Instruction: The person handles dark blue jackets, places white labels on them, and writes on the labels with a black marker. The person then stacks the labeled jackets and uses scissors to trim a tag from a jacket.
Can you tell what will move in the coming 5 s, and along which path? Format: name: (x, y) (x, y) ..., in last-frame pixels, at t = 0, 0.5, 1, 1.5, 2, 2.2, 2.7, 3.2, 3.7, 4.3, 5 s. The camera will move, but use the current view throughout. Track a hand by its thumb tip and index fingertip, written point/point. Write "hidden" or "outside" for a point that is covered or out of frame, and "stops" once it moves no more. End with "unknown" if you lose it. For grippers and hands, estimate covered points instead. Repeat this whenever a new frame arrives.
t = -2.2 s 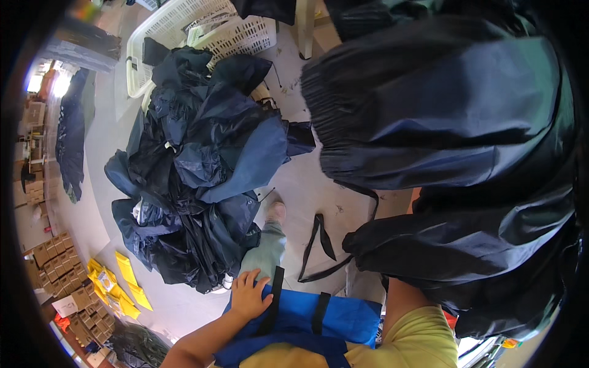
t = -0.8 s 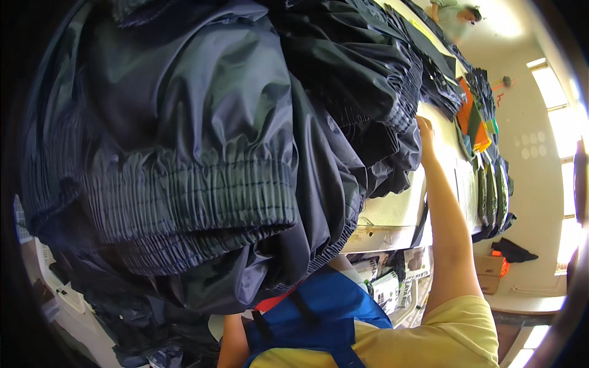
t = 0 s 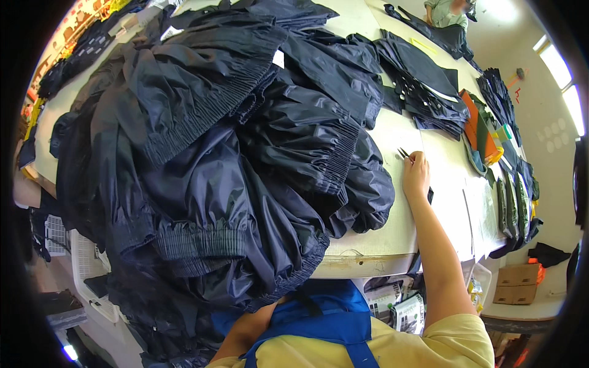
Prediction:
small thread snips: (406, 155) (414, 145) (370, 150) (269, 165) (380, 260) (375, 220) (315, 282) (318, 295) (319, 303) (315, 301) (332, 290)
navy elastic-waist pants with white label: (198, 92) (198, 92) (198, 92) (219, 125) (251, 277) (240, 253) (246, 278) (247, 288) (245, 287) (246, 294) (252, 291)
left hand: (271, 293)/(253, 285) (265, 307)/(259, 300) (176, 222)/(102, 184) (199, 212)/(190, 192) (253, 342)/(243, 331) (223, 335)/(224, 321) (267, 343)/(221, 322) (297, 340)/(283, 303) (292, 342)/(274, 296) (293, 341)/(275, 318) (303, 338)/(286, 318)
right hand: (408, 160)/(412, 159) (413, 150)/(417, 144) (267, 102)/(264, 58) (290, 170)/(288, 163) (357, 257)/(368, 244) (355, 226)/(331, 219) (287, 309)/(282, 283) (376, 276)/(360, 241) (316, 309)/(328, 304) (311, 304)/(321, 302) (319, 299)/(334, 287)

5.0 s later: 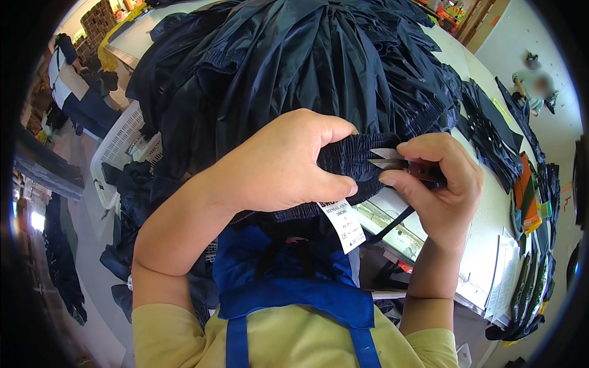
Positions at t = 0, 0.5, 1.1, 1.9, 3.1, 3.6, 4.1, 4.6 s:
small thread snips: (400, 162) (392, 171) (421, 158) (406, 203) (432, 177) (461, 173) (421, 159) (406, 159)
navy elastic-waist pants with white label: (341, 106) (339, 111) (348, 112) (344, 108) (340, 110) (338, 113) (332, 92) (346, 107)
left hand: (352, 200)/(344, 170) (348, 196)/(343, 169) (355, 199)/(346, 177) (350, 201)/(336, 166) (356, 208)/(361, 171) (358, 215)/(356, 163) (377, 165)/(362, 148) (381, 155)/(373, 150)
right hand: (381, 176)/(406, 153) (377, 186)/(401, 163) (392, 178)/(419, 145) (372, 184)/(377, 155) (394, 180)/(409, 148) (410, 158)/(415, 154) (401, 177)/(423, 145) (393, 176)/(412, 147)

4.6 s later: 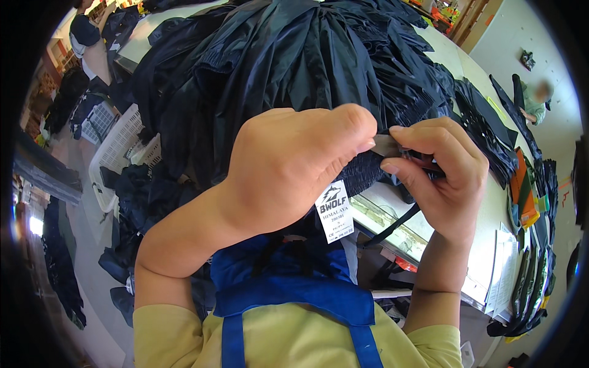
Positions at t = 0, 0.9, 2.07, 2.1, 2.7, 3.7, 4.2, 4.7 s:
small thread snips: (396, 148) (357, 172) (387, 232) (369, 229) (491, 141) (414, 198) (419, 149) (402, 164)
navy elastic-waist pants with white label: (331, 92) (356, 125) (310, 128) (312, 129) outside hidden hidden hidden
navy elastic-waist pants: hidden hidden hidden hidden (241, 66) (261, 132) (260, 123) (262, 133)
left hand: (370, 142)/(362, 138) (354, 108)/(341, 109) (295, 196)/(290, 202) (299, 198)/(294, 200) unknown
right hand: (385, 165)/(401, 137) (364, 187)/(372, 160) (358, 208)/(371, 170) (353, 210)/(359, 168) (487, 132)/(453, 91) (391, 191)/(398, 186) (399, 145)/(403, 157) (387, 207)/(389, 188)

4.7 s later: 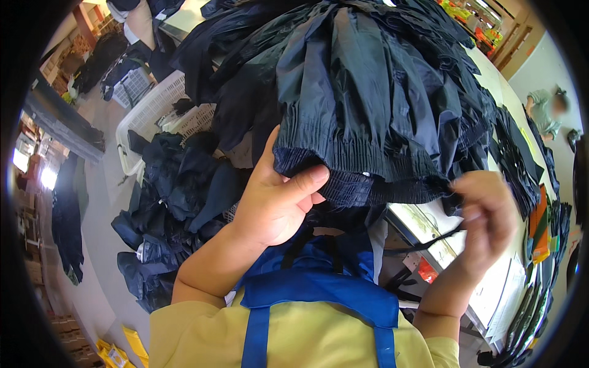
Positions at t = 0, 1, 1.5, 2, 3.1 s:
small thread snips: (461, 175) (419, 208) (382, 198) (386, 209) (390, 213)
left hand: (322, 169)/(307, 119) (326, 177)/(308, 128) (323, 184)/(307, 133) (326, 182)/(309, 132) (327, 181)/(310, 144)
right hand: (458, 208)/(461, 192) (408, 232)/(424, 161) (366, 214)/(390, 191) (368, 225)/(391, 200) (373, 226)/(397, 206)

